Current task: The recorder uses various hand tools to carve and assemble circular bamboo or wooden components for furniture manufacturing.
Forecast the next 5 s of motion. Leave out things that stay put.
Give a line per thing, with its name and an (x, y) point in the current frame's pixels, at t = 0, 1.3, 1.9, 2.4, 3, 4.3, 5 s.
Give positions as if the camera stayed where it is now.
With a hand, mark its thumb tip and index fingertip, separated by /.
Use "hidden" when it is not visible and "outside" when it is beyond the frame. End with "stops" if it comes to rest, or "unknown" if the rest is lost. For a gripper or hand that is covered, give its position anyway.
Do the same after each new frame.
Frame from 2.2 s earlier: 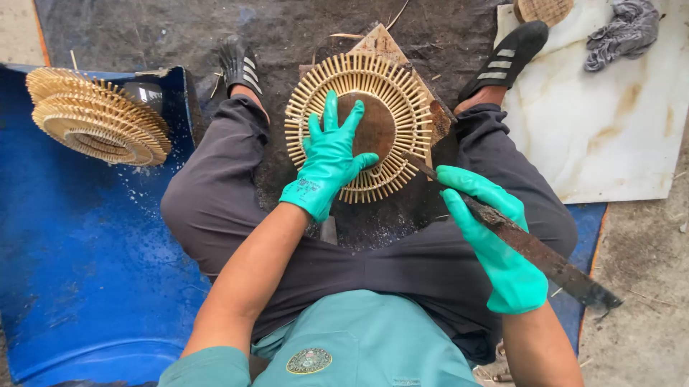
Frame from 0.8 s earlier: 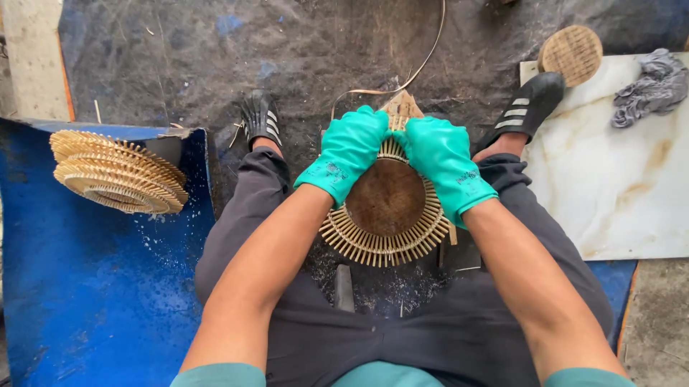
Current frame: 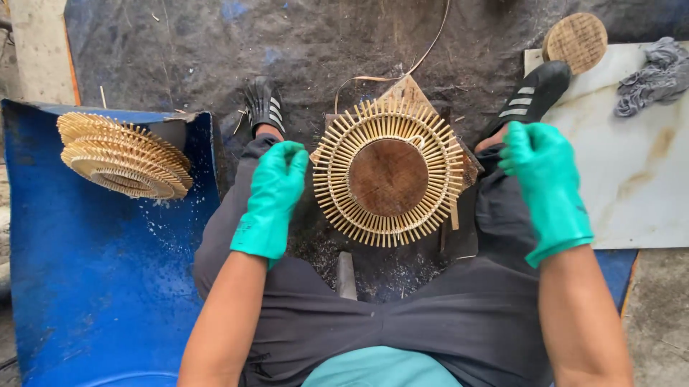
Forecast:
spoked bamboo ring with wooden centre disc: (388, 174) (394, 177) (387, 197) (390, 196) (395, 195) (397, 189) (398, 187)
left hand: (302, 153)/(296, 148) (348, 161)/(328, 147) (382, 139)/(380, 137) (378, 135)/(380, 127) (381, 140)/(374, 131) (399, 167)/(376, 130) (361, 173)/(348, 146)
right hand: (512, 123)/(507, 140) (480, 182)/(480, 194) (395, 142)/(412, 144) (394, 142)/(411, 139) (396, 140)/(412, 136) (397, 133)/(426, 134) (420, 136)/(447, 141)

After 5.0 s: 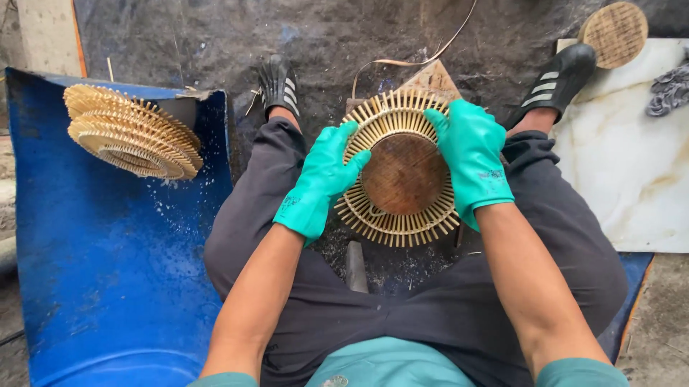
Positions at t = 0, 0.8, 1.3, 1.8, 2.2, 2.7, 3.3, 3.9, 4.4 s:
spoked bamboo ring with wooden centre disc: (402, 170) (399, 157) (395, 163) (397, 172) (408, 174) (400, 164) (401, 159) (409, 170) (501, 183)
left hand: (365, 153)/(352, 124) (317, 161)/(311, 149) (375, 176)/(319, 137) (365, 167)/(313, 130) (360, 177)/(332, 151) (342, 162)/(325, 153) (310, 168)/(318, 173) (333, 197)/(352, 191) (504, 222)/(511, 179)
right hand: (427, 117)/(456, 123) (501, 168)/(496, 180) (449, 131)/(471, 144) (461, 167)/(473, 187) (494, 163)/(499, 186) (455, 179)/(473, 192) (499, 171)/(497, 177) (447, 164)/(456, 170) (520, 176)/(490, 154)

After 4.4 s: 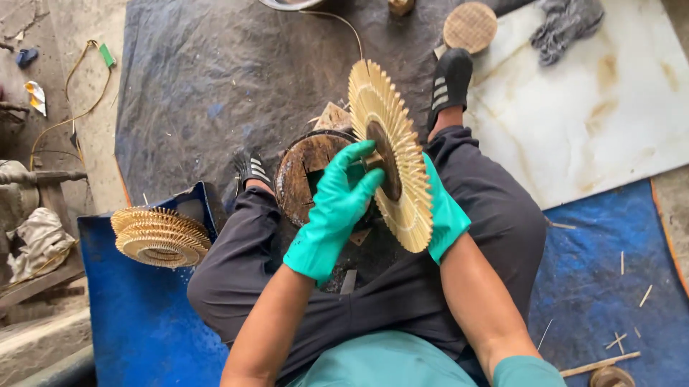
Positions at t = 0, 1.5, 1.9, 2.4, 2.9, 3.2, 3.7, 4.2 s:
spoked bamboo ring with wooden centre disc: (390, 157) (312, 172) (314, 165) (313, 163) (312, 161) (311, 162) (310, 162) (315, 160)
long dark metal knife: hidden (392, 148) (454, 121) (442, 209) (415, 221) stops
left hand: (381, 177)/(371, 146) (335, 198)/(324, 145) (342, 187)/(310, 135) (341, 180)/(314, 130) (336, 187)/(319, 133) (335, 188)/(322, 132) (338, 185)/(328, 137) (340, 185)/(325, 130)
right hand: (401, 146)/(382, 142) (400, 199)/(398, 202) (404, 224)/(400, 192) (442, 209)/(425, 194) (406, 200)/(396, 206) (406, 203)/(395, 207) (402, 202)/(392, 207) (408, 199)/(396, 203)

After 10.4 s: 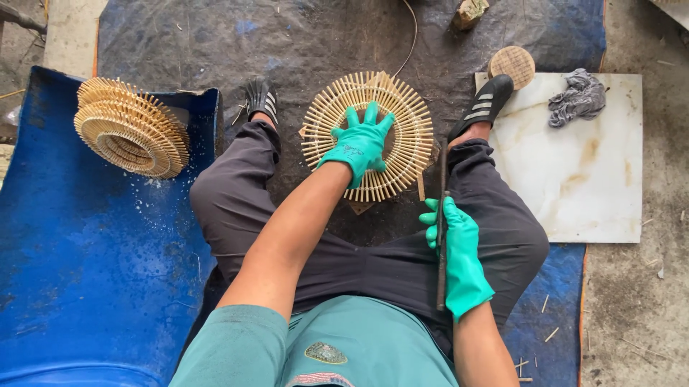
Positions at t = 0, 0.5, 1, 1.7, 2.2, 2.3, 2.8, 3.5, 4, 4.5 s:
left hand: (384, 170)/(394, 113) (385, 169)/(387, 110) (390, 164)/(389, 115) (382, 171)/(387, 112) (383, 168)/(389, 118) (382, 169)/(389, 118) (383, 171)/(384, 112) (374, 170)/(384, 119) (371, 170)/(376, 114) (364, 173)/(380, 120)

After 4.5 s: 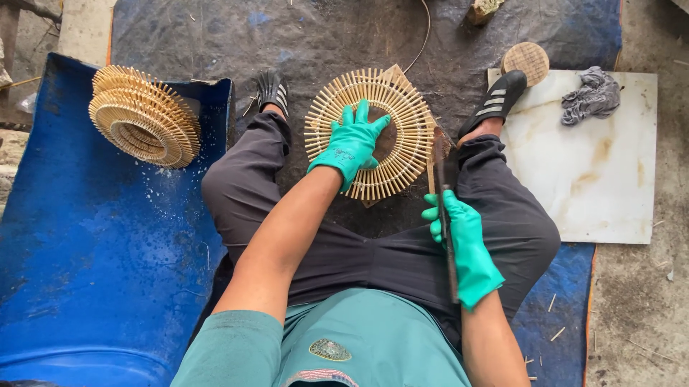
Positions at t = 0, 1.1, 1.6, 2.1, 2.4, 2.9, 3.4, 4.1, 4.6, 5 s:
left hand: (370, 172)/(387, 120) (373, 163)/(376, 114) (370, 164)/(377, 113) (363, 164)/(381, 117) (361, 163)/(382, 118) (367, 162)/(386, 122) (361, 156)/(376, 105) (365, 161)/(374, 111) (381, 157)/(362, 115) (381, 146)/(356, 116)

